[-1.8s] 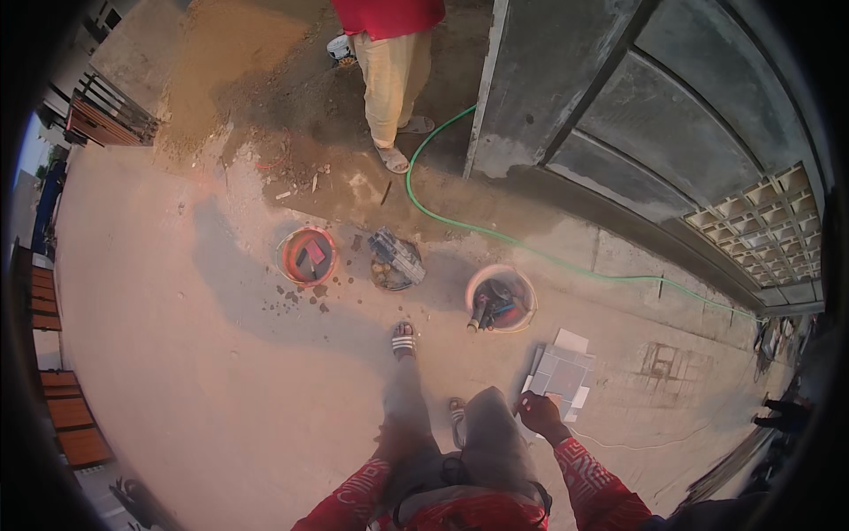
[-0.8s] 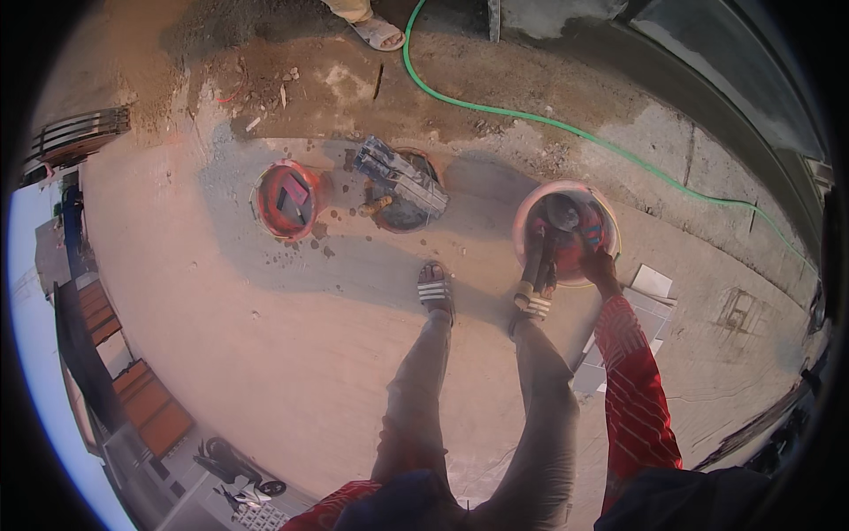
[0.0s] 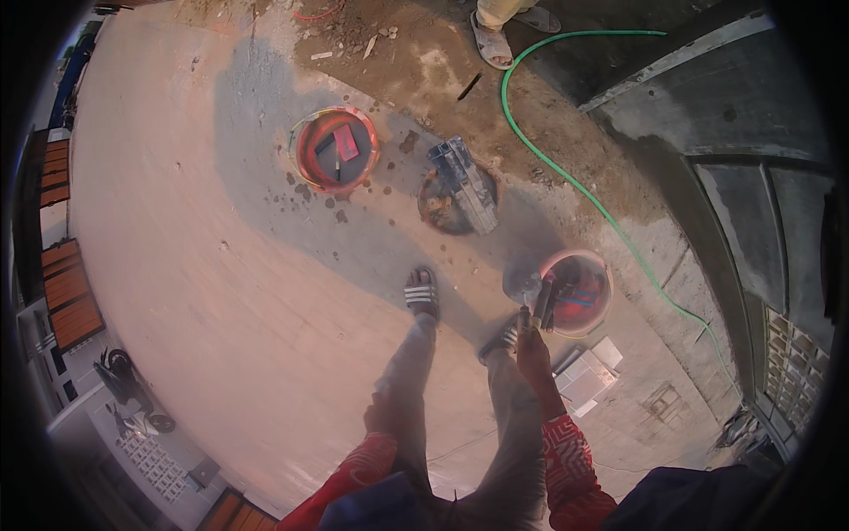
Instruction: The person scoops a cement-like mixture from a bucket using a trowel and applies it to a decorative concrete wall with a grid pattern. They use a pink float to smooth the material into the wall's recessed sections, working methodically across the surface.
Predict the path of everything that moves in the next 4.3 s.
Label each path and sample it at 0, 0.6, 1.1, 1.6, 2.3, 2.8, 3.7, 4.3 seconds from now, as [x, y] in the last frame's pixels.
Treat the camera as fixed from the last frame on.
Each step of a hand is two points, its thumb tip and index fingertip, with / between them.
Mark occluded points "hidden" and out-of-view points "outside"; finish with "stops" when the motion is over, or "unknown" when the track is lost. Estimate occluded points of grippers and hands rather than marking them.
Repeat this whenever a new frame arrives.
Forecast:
metal trowel with rounded blade: [523, 285] [459, 213] [452, 217] [446, 216] [440, 217] [445, 215] [453, 216] [445, 223]
right hand: [517, 335]/[526, 332] [481, 245]/[484, 231] [481, 239]/[486, 234] [477, 232]/[481, 232] [474, 231]/[480, 228] [488, 218]/[497, 215] [475, 267]/[482, 250] [464, 182]/[476, 167]

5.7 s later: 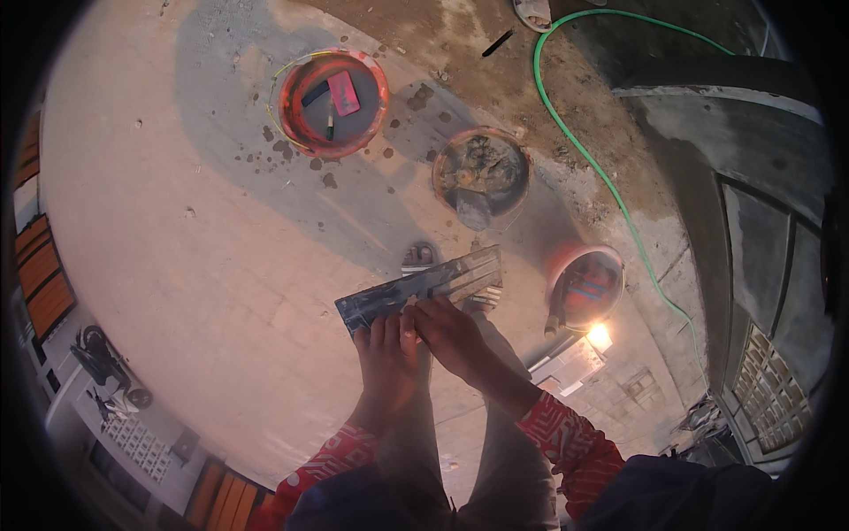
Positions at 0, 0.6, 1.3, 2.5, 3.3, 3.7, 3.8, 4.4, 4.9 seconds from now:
metal trowel with rounded blade: [474, 211] [473, 215] [501, 203] [498, 184] [500, 184] [493, 217] [488, 218] [492, 223] [504, 225]
stack of cement-stained dark tile strips: [421, 288] [352, 95] [357, 102] stops
left hand: [412, 342]/[405, 315] [344, 120]/[327, 118] [413, 394]/[382, 364] [430, 405]/[401, 386] [430, 410]/[400, 389] [433, 412]/[405, 387] stops
right hand: [421, 337]/[410, 315] [467, 254]/[489, 248] [497, 248]/[503, 244] [498, 204]/[480, 205] [487, 218]/[480, 212] [493, 259]/[483, 254] [494, 262]/[483, 260] [504, 258]/[496, 260] [515, 256]/[508, 267]

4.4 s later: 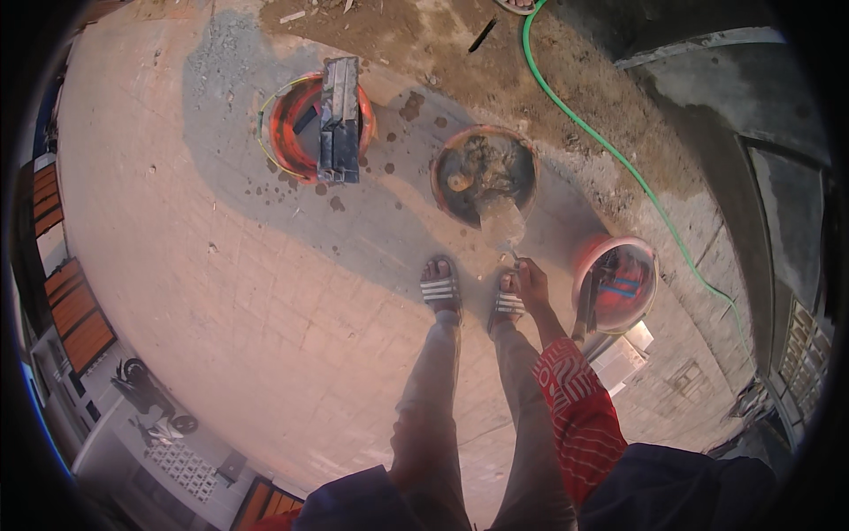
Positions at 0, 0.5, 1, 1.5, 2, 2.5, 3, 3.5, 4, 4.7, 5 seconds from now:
metal trowel with rounded blade: [503, 226] [517, 226] [512, 222] [524, 229] [510, 228] [526, 250] [508, 265] [388, 480] outside outside outside
pink rectangular float: hidden hidden hidden hidden [326, 108] [337, 117] [261, 159] [262, 261] [292, 412] [521, 516] outside
left hand: [451, 437]/[422, 411] [453, 436]/[424, 410] [445, 428]/[418, 402] [385, 375]/[359, 359] [322, 119]/[323, 126] [326, 118]/[317, 117] [254, 148]/[259, 151] [225, 263]/[239, 264] [318, 422]/[330, 415] [518, 522]/[523, 511] outside
right hand: [520, 262]/[513, 264] [532, 258]/[527, 270] [528, 256]/[524, 271] [531, 272]/[525, 285] [534, 275]/[528, 296] [519, 297]/[513, 316] [494, 334]/[488, 349] outside/[402, 518] outside outside outside

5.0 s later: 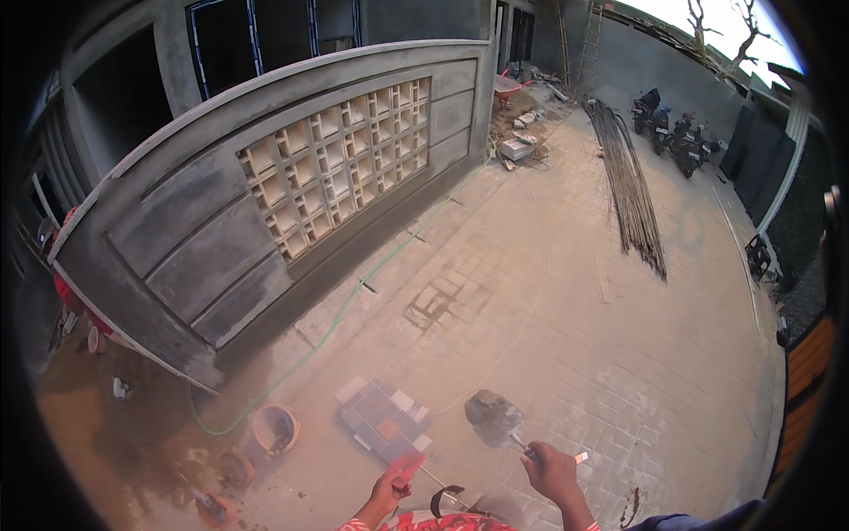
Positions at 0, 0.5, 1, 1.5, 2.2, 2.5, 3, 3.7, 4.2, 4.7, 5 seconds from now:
metal trowel with rounded blade: [496, 421] [525, 265] [523, 187] [519, 121] [470, 106] [458, 106] [449, 107] [457, 112] [461, 109] [472, 105] [472, 110]
pink rectangular float: [405, 471] [475, 307] [492, 191] [486, 126] [447, 104] [430, 98] [431, 109] [430, 109] [437, 113] [440, 99] [440, 102]
left hand: [397, 473]/[401, 468] [470, 310]/[473, 309] [490, 192]/[489, 191] [484, 127]/[489, 128] [445, 104]/[446, 105] [427, 98]/[429, 98] [428, 109]/[430, 110] [424, 110]/[428, 111] [432, 113]/[437, 115] [438, 99]/[443, 101] [438, 101]/[441, 103]
right hand: [521, 462]/[531, 447] [559, 279]/[559, 273] [550, 182]/[549, 181] [525, 116]/[527, 120] [474, 95]/[474, 97] [466, 96]/[466, 97] [462, 99]/[463, 101] [472, 104]/[471, 104] [472, 107]/[472, 113] [478, 101]/[480, 107] [480, 102]/[483, 107]

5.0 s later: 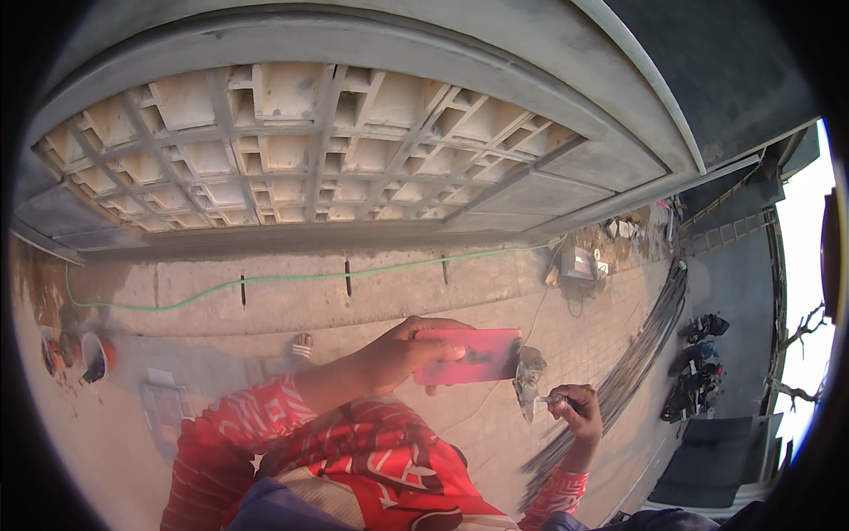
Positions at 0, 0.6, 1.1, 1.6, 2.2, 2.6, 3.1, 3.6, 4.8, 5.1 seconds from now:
metal trowel with rounded blade: [529, 381] [496, 336] [467, 342] [457, 337] [449, 323] [438, 311] [460, 322] [443, 326] [429, 326] [430, 323]
pink rectangular float: [467, 356] [430, 347] [405, 349] [404, 352] [393, 330] [396, 325] [367, 322] [380, 305] [389, 307] [390, 312]
left hand: [461, 354]/[478, 341] [412, 347]/[430, 333] [394, 347]/[404, 343] [399, 359]/[402, 339] [392, 352]/[388, 313] [378, 344]/[403, 323] [361, 320]/[366, 300] [375, 314]/[369, 283] [380, 313]/[382, 294] [384, 316]/[385, 296]
right hand: [556, 404]/[550, 402] [514, 386]/[509, 385] [482, 392]/[487, 388] [473, 392]/[476, 387] [465, 379]/[465, 374] [454, 371]/[451, 369] [476, 374]/[475, 374] [460, 377]/[462, 374] [449, 374]/[454, 369] [447, 371]/[453, 366]

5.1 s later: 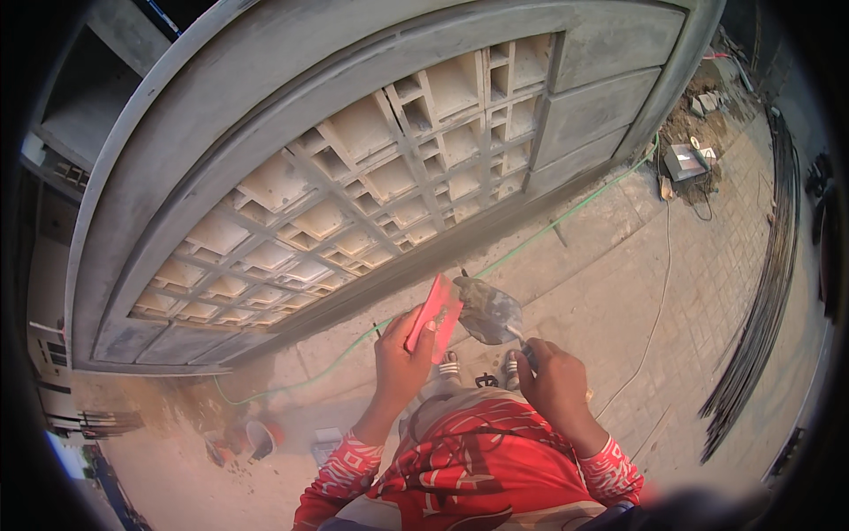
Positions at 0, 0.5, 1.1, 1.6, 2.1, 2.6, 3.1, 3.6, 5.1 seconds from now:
metal trowel with rounded blade: [490, 313] [493, 313] [481, 307] [483, 295] [480, 300] [478, 303] [469, 299] [481, 299] [506, 299]
pink rectangular float: [435, 319] [449, 321] [437, 329] [429, 341] [433, 334] [452, 336] [472, 340] [429, 357] [474, 261]
left hand: [429, 325]/[427, 306] [442, 326]/[443, 311] [421, 337]/[426, 318] [414, 342]/[421, 331] [433, 349]/[418, 331] [459, 354]/[437, 331] [465, 351]/[467, 333] [424, 366]/[422, 349] [467, 300]/[482, 285]
right hand: [522, 358]/[531, 349] [518, 357]/[530, 349] [517, 352]/[525, 346] [518, 344]/[527, 338] [514, 348]/[525, 341] [509, 352]/[521, 342] [506, 354]/[518, 349] [519, 345]/[526, 339] [530, 334]/[535, 326]

